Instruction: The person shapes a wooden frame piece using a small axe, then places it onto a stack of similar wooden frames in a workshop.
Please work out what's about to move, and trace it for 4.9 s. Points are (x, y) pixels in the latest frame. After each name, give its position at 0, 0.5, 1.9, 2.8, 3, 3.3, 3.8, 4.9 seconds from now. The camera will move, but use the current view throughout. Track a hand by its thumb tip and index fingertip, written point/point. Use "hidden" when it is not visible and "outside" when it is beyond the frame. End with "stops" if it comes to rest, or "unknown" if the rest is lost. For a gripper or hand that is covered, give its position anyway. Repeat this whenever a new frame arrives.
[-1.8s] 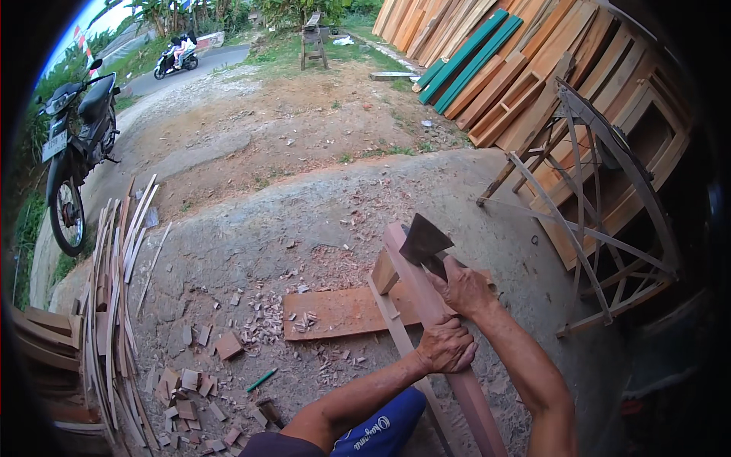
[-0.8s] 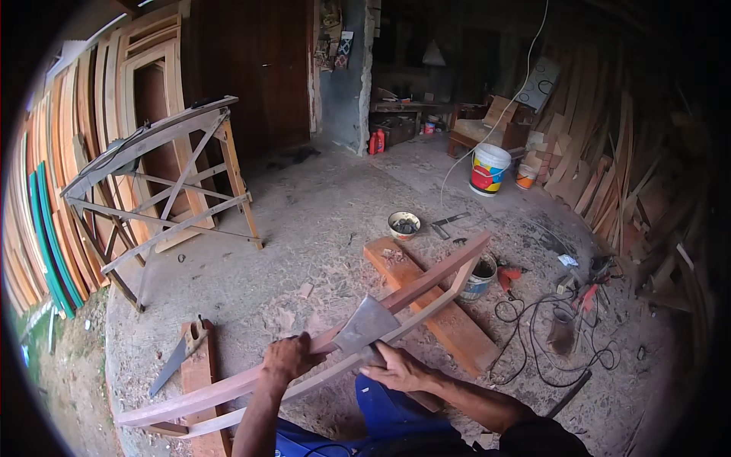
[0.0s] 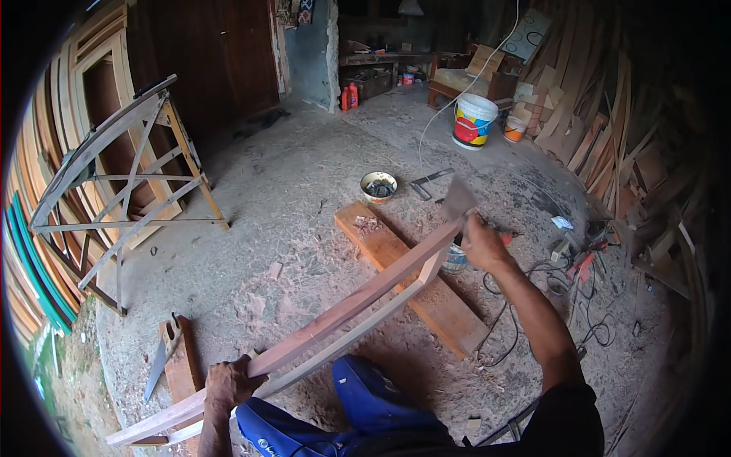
small axe: (461, 208) (455, 223) (103, 397) (289, 347) (312, 331) (309, 317) stops
wooden frame with one pinkish rail: (331, 329) (325, 330) (192, 419) (235, 442) (233, 444) (236, 443) (231, 435) hidden
left hand: (268, 380)/(248, 370) (267, 377)/(249, 365) (172, 406)/(176, 413) outside outside outside (189, 452)/(192, 456) unknown
right hand: (467, 240)/(473, 219) (462, 246)/(467, 218) (121, 416)/(111, 402) (282, 364)/(286, 359) (306, 345)/(312, 343) (322, 325)/(317, 315) (325, 404)/(294, 388) (309, 435)/(251, 424)

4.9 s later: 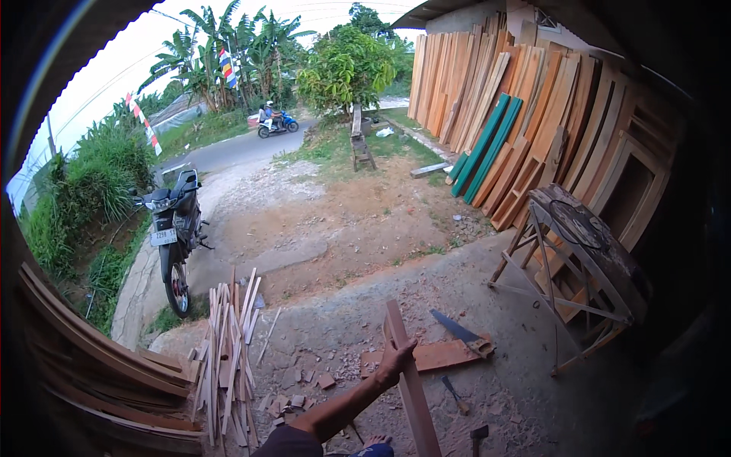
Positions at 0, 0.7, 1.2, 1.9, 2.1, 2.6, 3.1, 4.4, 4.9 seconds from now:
wooden frame with one pinkish rail: (413, 394) outside hidden hidden hidden hidden hidden outside outside
left hand: (414, 341)/(407, 343) outside unknown

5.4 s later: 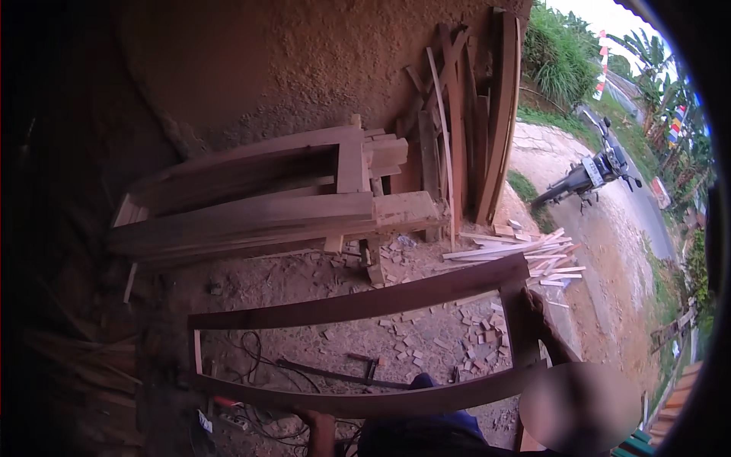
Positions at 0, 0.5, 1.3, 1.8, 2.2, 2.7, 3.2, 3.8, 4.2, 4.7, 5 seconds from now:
wooden frame with one pinkish rail: (360, 348) (299, 265) (274, 196) (291, 133) (399, 83) (489, 78) (474, 82) (456, 101) (451, 122) (422, 179) (422, 179)
left hand: (287, 402)/(298, 391) (223, 353)/(229, 340) (192, 259)/(199, 253) (193, 186)/(205, 182) (320, 112)/(309, 124) (450, 125)/(444, 126) (448, 120)/(434, 127) (439, 128)/(421, 131) (450, 195)/(446, 210) (473, 254)/(462, 256) (490, 315)/(500, 315)
right hand: (524, 288)/(520, 305) (490, 201)/(483, 216) (438, 158)/(438, 178) (489, 159)/(480, 170) (542, 127)/(561, 123) (544, 40)/(566, 27) (521, 82)/(540, 69) (482, 92)/(492, 82) (476, 95)/(485, 84) (449, 124)/(457, 109) (414, 193)/(395, 185)

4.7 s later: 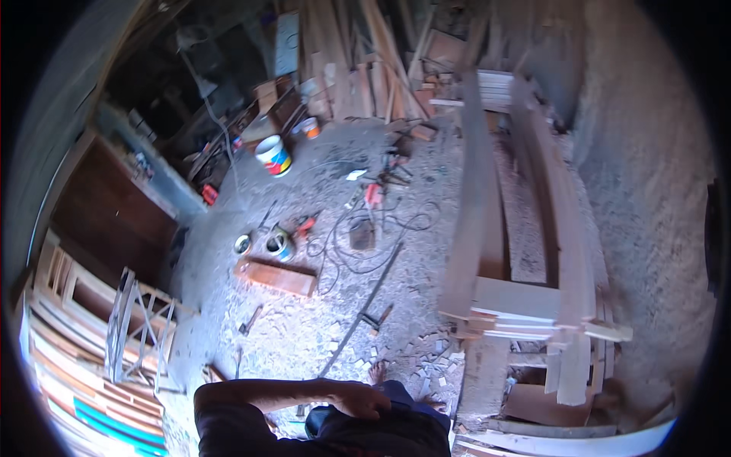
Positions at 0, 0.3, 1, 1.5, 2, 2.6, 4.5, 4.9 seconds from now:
hand saw: hidden (210, 392) (210, 392) (210, 392) (210, 392) (210, 392) outside (525, 425)
pale wooden frame: (520, 211) (520, 211) hidden hidden hidden hidden (522, 196) (506, 197)
left hand: (374, 417)/(385, 410) (311, 397)/(308, 408) (305, 450)/(309, 452) (331, 434)/(340, 432) (315, 453)/(321, 450) (299, 421)/(307, 419) (536, 322)/(552, 274) (510, 308)/(519, 266)
right hand: outside (478, 384)/(502, 365) (395, 319)/(394, 313) (384, 341)/(385, 335) (298, 337)/(301, 334) (226, 361)/(227, 360) outside outside

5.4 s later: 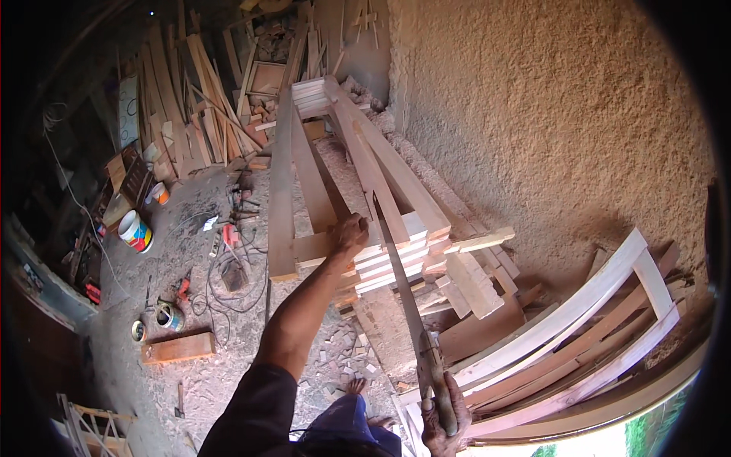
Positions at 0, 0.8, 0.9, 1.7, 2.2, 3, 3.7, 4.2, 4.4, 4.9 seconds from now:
hand saw: (413, 320) (414, 319) (414, 314) (411, 308) (409, 297) (411, 314) (412, 319) (409, 324) (404, 299) (400, 282)
right hand: (438, 402)/(443, 376) (434, 386)/(452, 362) (435, 383)/(454, 356) (430, 371)/(451, 343) (424, 350)/(439, 322) (432, 370)/(440, 346) (426, 382)/(441, 357) (425, 387)/(436, 364) (417, 356)/(426, 334) (413, 336)/(427, 313)

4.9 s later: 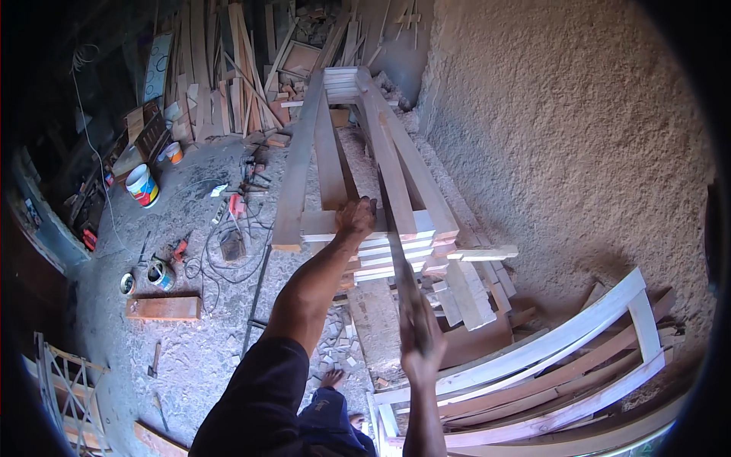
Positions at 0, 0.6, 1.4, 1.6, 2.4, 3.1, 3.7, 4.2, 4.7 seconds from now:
hand saw: (403, 272) (406, 310) (403, 290) (401, 291) outside (437, 420) hidden hidden hidden
pale wooden frame: (340, 165) (343, 165) (345, 166) (345, 165) (369, 172) (393, 174) (349, 163) (350, 169) (355, 155)
left hand: (373, 208)/(369, 205) (379, 201)/(367, 208) (379, 200)/(363, 208) (372, 195)/(358, 205) (378, 244)/(392, 227) (372, 234)/(373, 198) (381, 243)/(379, 208) (293, 194)/(286, 185) (330, 196)/(313, 186)
right hand: (404, 331)/(423, 309) (410, 376)/(426, 354) (395, 348)/(416, 323) (394, 347)/(415, 323) outside (443, 419)/(444, 414) (436, 377)/(451, 370) (408, 258)/(423, 259) (458, 228)/(466, 232)

